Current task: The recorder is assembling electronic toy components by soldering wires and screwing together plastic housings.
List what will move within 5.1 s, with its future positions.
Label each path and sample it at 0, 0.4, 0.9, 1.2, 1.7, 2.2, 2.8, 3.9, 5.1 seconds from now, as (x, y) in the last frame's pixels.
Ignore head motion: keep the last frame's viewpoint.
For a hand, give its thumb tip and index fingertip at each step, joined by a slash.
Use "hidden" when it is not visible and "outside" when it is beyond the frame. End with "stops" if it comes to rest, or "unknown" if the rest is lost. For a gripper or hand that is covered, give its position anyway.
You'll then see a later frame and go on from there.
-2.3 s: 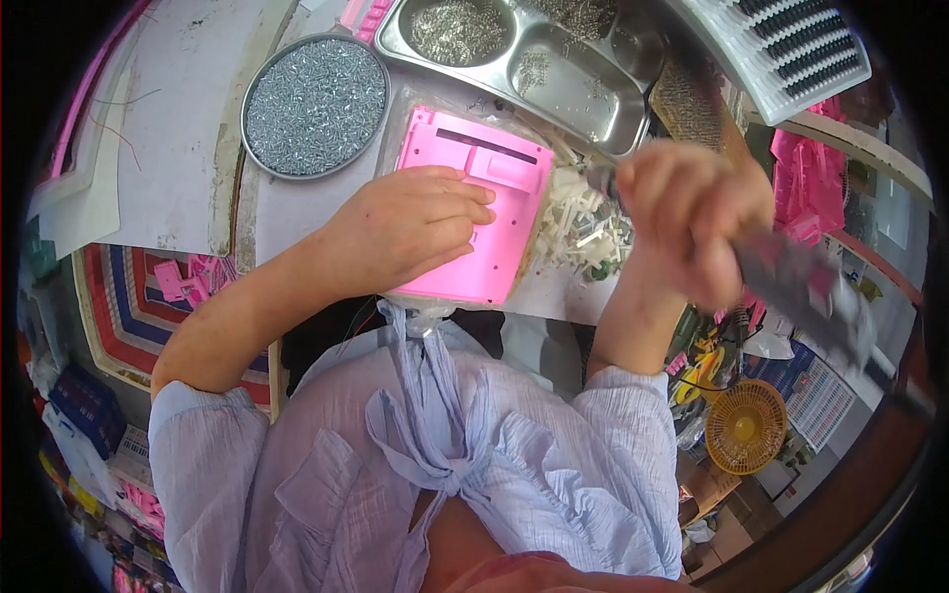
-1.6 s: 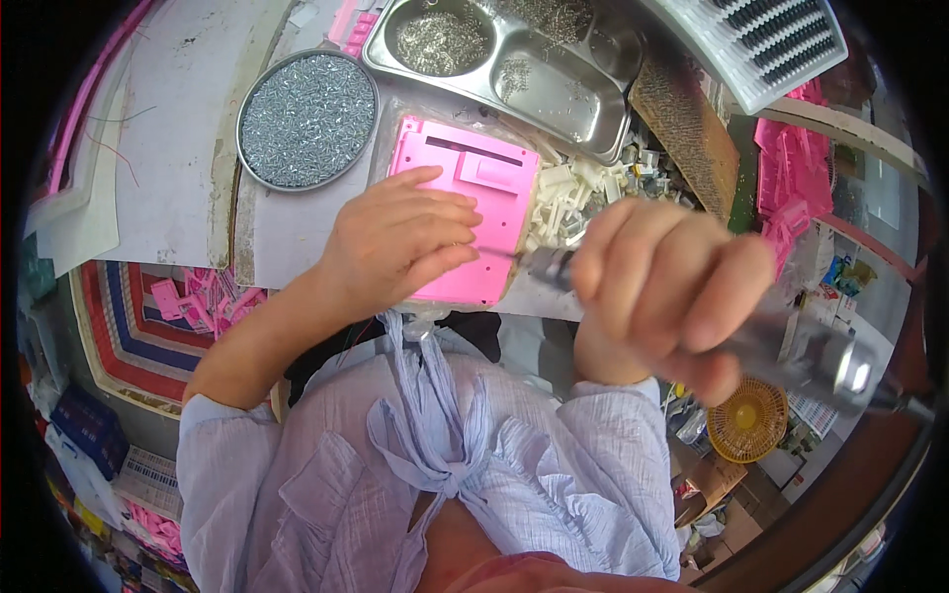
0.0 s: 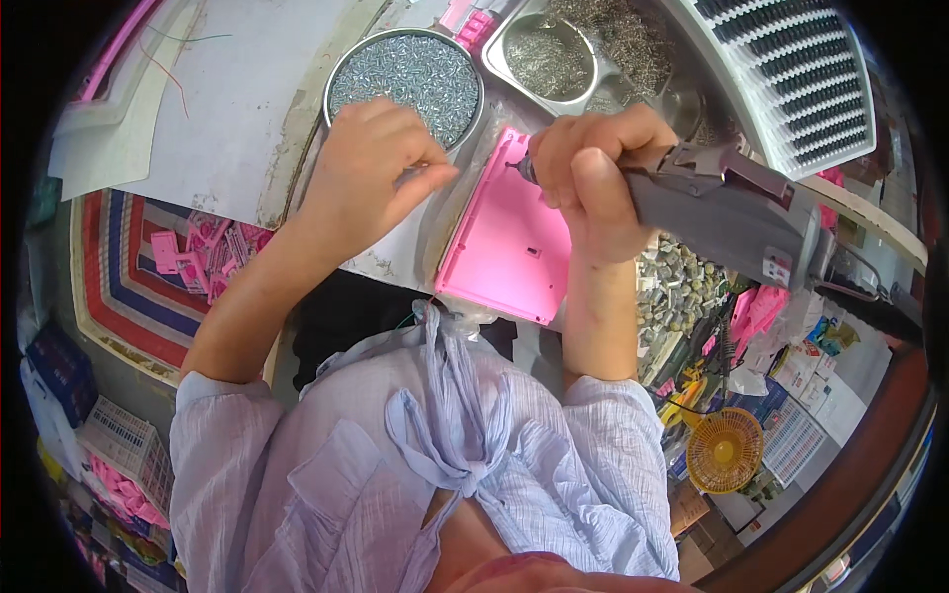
grey electric screwdriver: (704, 215) (734, 310) (701, 320) (667, 304) (618, 325) (687, 371) (667, 401) (737, 353) (764, 396)
closed pink toy housing: (515, 230) (515, 230) (515, 230) (515, 230) (515, 230) (515, 230) (515, 230) (538, 238) (182, 213)
left hand: (446, 180)/(428, 172) (479, 210)/(476, 201) (439, 172)/(437, 155) (409, 116)/(404, 102) (428, 212)/(431, 199) (452, 280)/(453, 275) (446, 302)/(446, 294) (515, 271)/(557, 259) (162, 216)/(162, 196)
right hand: (573, 156)/(589, 164) (698, 380)/(675, 264) (604, 345)/(602, 277) (529, 306)/(545, 266) (453, 304)/(483, 285) (587, 445)/(581, 350) (586, 460)/(569, 368) (715, 343)/(712, 304) (765, 399)/(768, 362)

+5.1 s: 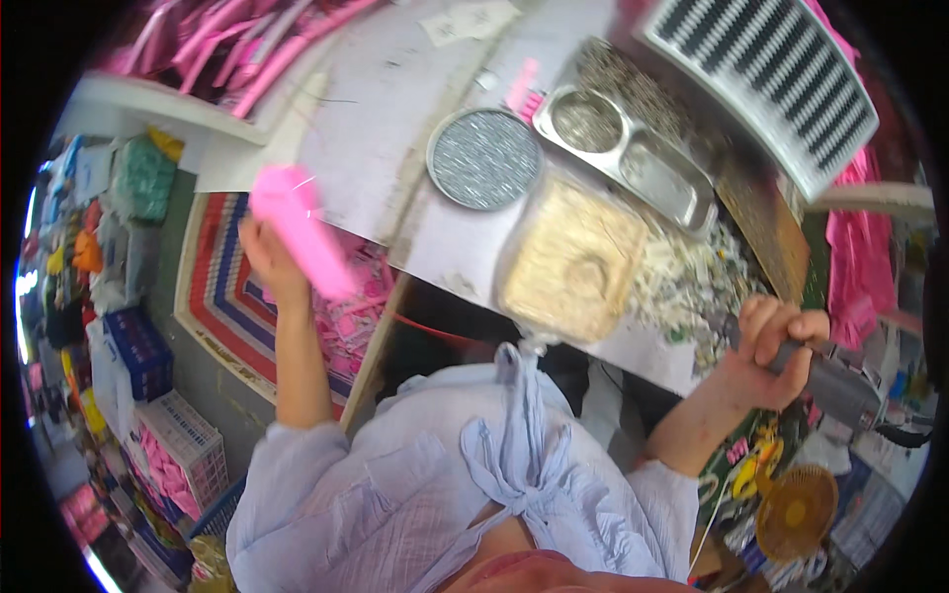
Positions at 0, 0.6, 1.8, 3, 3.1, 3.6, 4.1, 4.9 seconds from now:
grey electric screwdriver: (813, 378) (792, 279) (803, 286) hidden hidden (796, 179) stops
open pink housing with circuit board: hidden hidden hidden (592, 275) (589, 275) (571, 261) stops
left hand: (286, 228)/(287, 216) (250, 36)/(230, 32) outside (564, 191)/(560, 198) (572, 203)/(567, 202) (568, 210)/(585, 200) (524, 308)/(549, 297) (563, 318)/(566, 306)
right hand: (801, 359)/(796, 322) (769, 278)/(771, 227) (770, 281)/(786, 242) (657, 265)/(621, 238) (641, 277)/(636, 249) (615, 268)/(621, 249) (559, 365)/(569, 323) (582, 330)/(594, 315)

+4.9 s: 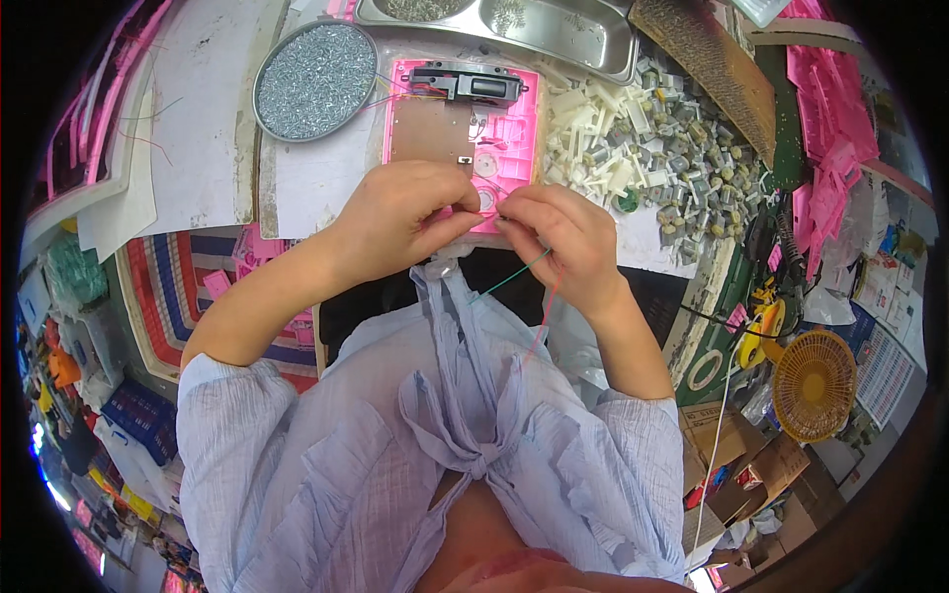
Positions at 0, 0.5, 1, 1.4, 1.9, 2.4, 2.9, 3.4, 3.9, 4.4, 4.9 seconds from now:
left hand: (470, 223)/(468, 208) (465, 242)/(478, 224) (457, 251)/(498, 229) (466, 258)/(482, 242) (393, 251)/(382, 247) (396, 238)/(395, 221) (392, 246)/(395, 229) (389, 241)/(390, 223) stops
right hand: (501, 231)/(506, 210) (504, 242)/(504, 227) (555, 250)/(551, 227) (474, 327)/(469, 275) (424, 253)/(414, 203) (425, 240)/(431, 221) outside unknown

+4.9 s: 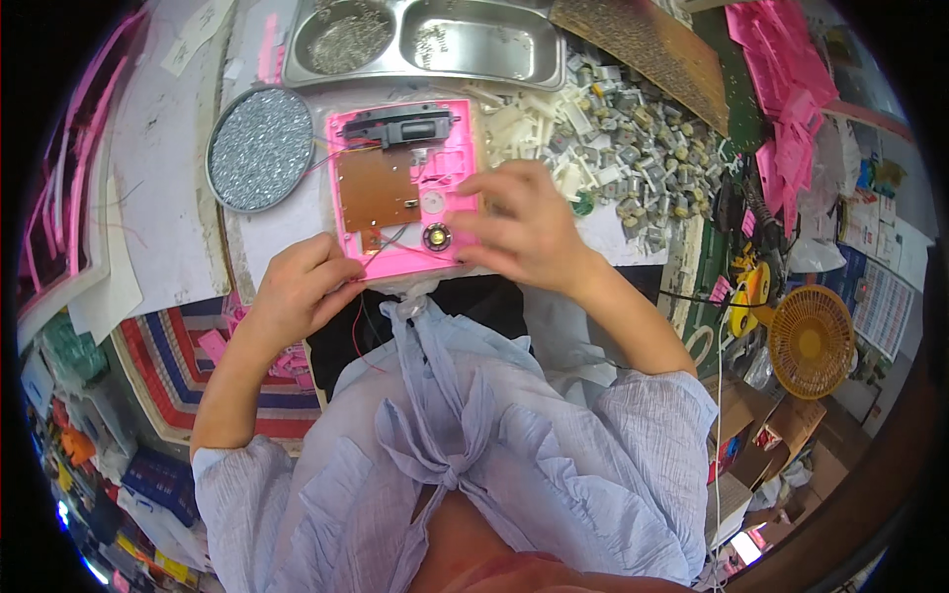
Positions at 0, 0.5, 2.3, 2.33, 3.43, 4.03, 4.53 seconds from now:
white plastic plunger piece: hidden (573, 160) (510, 116) (513, 115) hidden (542, 178) (528, 222)
small metal spring: hidden hidden (498, 76) (499, 78) (493, 100) (507, 143) hidden
left hand: (358, 289)/(354, 272) (448, 78)/(449, 66) (491, 91)/(497, 36) (488, 92)/(495, 37) (487, 105)/(480, 134) (505, 168)/(491, 159) (485, 225)/(471, 202)
right hand: (470, 238)/(471, 210) (570, 175)/(587, 169) (515, 68)/(490, 78) (513, 69)/(489, 74) (495, 108)/(506, 111) (515, 122)/(508, 162) (476, 193)/(476, 216)

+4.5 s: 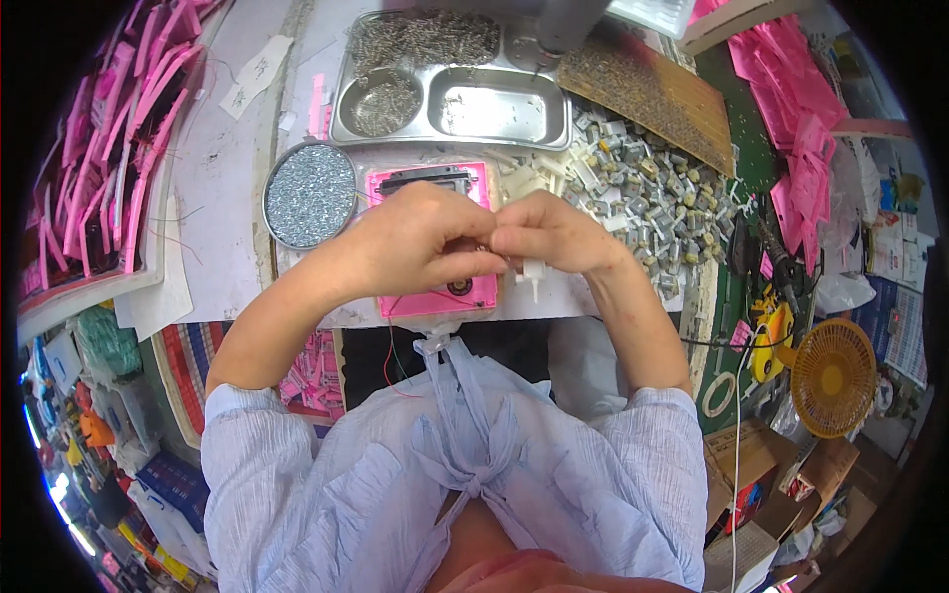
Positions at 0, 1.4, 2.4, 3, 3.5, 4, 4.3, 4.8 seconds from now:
white plastic plunger piece: (534, 270) (527, 253) hidden (512, 141) (516, 221) (519, 307) (546, 278) (553, 246)
small metal spring: hidden (480, 226) (499, 138) (503, 106) (471, 242) hidden hidden hidden
left hand: (494, 271)/(483, 251) (474, 245)/(471, 250) (491, 127)/(488, 161) (499, 105)/(478, 128) (458, 240)/(472, 250) (469, 283)/(469, 285) (481, 238)/(462, 230) (477, 228)/(461, 223)
right hand: (488, 244)/(490, 265) (479, 213)/(495, 253) (505, 150)/(512, 140) (510, 103)/(506, 112) (481, 215)/(493, 212) (523, 329)/(504, 288) (547, 302)/(532, 262) (548, 266)/(550, 235)

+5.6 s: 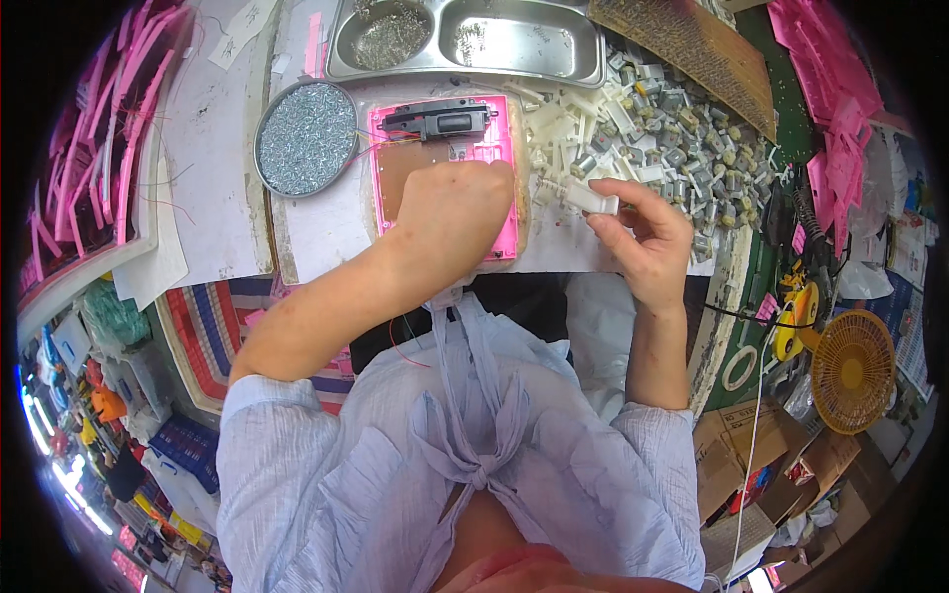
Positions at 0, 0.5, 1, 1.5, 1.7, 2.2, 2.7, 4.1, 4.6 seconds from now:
white plastic plunger piece: (592, 199) (595, 195) (606, 196) (589, 187) (588, 186) (493, 198) (482, 197) hidden hidden
grey square button piece: hidden hidden hidden hidden hidden hidden hidden (657, 250) (670, 233)
left hand: (488, 201)/(481, 194) (465, 183)/(463, 166) (491, 191)/(485, 186) (495, 191)/(484, 185) (494, 186)/(482, 180) (446, 177)/(435, 173) (456, 179)/(441, 176) (666, 208)/(627, 205) (613, 35)/(592, 22)
right hand: (587, 221)/(592, 188) (588, 216)/(594, 183) (600, 215)/(605, 183) (586, 210)/(590, 178) (583, 206)/(588, 174) (525, 209)/(515, 190) (505, 206)/(500, 190) (639, 272)/(654, 207) (651, 258)/(672, 204)

